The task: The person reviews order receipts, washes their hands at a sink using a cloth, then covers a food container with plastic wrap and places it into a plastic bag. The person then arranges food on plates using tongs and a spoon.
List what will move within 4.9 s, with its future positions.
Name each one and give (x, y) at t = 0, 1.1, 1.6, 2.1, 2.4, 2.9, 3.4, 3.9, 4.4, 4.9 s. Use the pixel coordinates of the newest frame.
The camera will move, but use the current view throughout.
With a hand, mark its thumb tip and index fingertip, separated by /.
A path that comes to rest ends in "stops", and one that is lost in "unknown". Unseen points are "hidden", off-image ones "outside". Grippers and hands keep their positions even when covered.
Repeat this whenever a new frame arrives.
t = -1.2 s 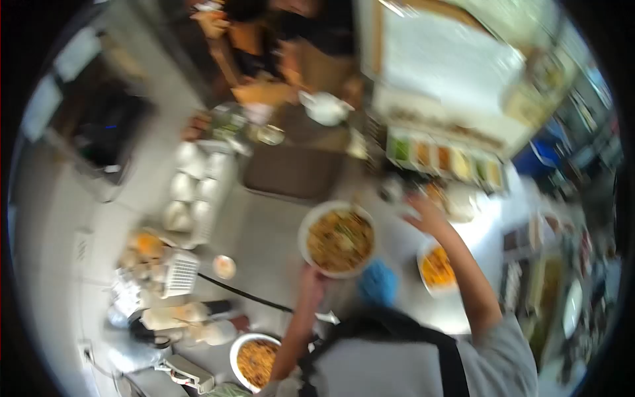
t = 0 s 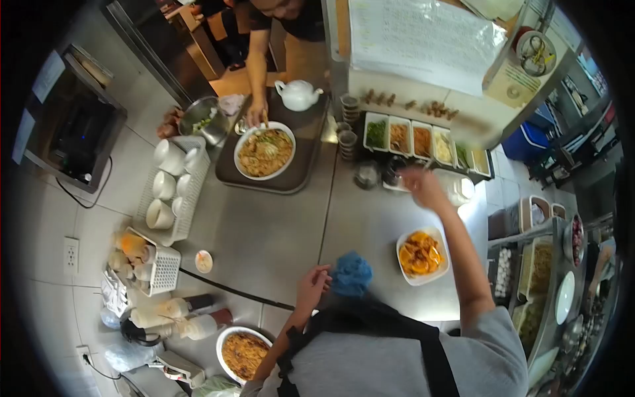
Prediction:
white bowl of brown noodles: (246, 355) (249, 355) (284, 329) (291, 302) (290, 291) (290, 291) (291, 294) (304, 279) (322, 265) (323, 262)
square white dish of food with orange slices: (422, 255) (422, 255) (422, 255) (422, 255) (422, 255) (392, 241) (241, 244) stops
wooden clothespin: hidden (286, 267) (334, 225) (441, 227) (221, 218) stops
blue cloth: (351, 275) (351, 275) (351, 275) (351, 275) (351, 275) (351, 275) (351, 275) (375, 267) (340, 223) (358, 218)
left hand: (326, 273)/(331, 268) (217, 362)/(215, 358) (245, 317)/(243, 313) (254, 279)/(252, 274) (335, 252)/(335, 240) (364, 237)/(365, 241) (228, 260)/(237, 263) (252, 281)/(257, 282) (284, 262)/(282, 257) (283, 258)/(277, 256)
right hand: (404, 187)/(400, 173) (264, 291)/(266, 288) (321, 242)/(323, 239) (450, 224)/(452, 220) (456, 253)/(459, 257) (381, 301)/(377, 298) (318, 272)/(322, 268) (366, 268)/(365, 262) (304, 219)/(301, 215) (331, 227)/(327, 225)

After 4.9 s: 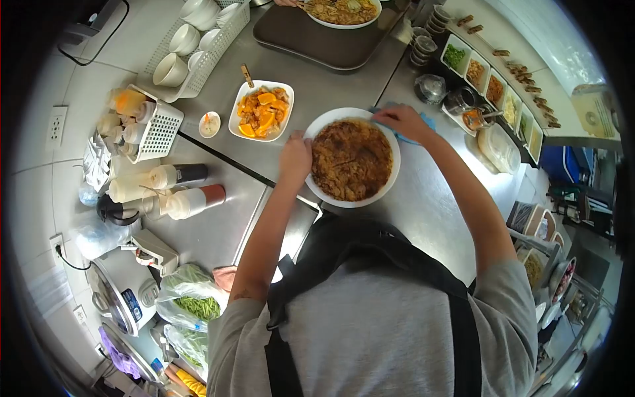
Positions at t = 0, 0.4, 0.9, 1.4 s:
white bowl of brown noodles: (351, 158) (344, 143) (334, 127) (331, 129)
blue cloth: (409, 126) (416, 170) (407, 185) (407, 185)
left hand: (309, 138)/(302, 135) (302, 160)/(296, 158) (297, 153)/(294, 151) (279, 159)/(271, 151)
right hand: (379, 122)/(374, 119) (390, 173)/(390, 166) (477, 161)/(478, 157) (532, 129)/(535, 126)

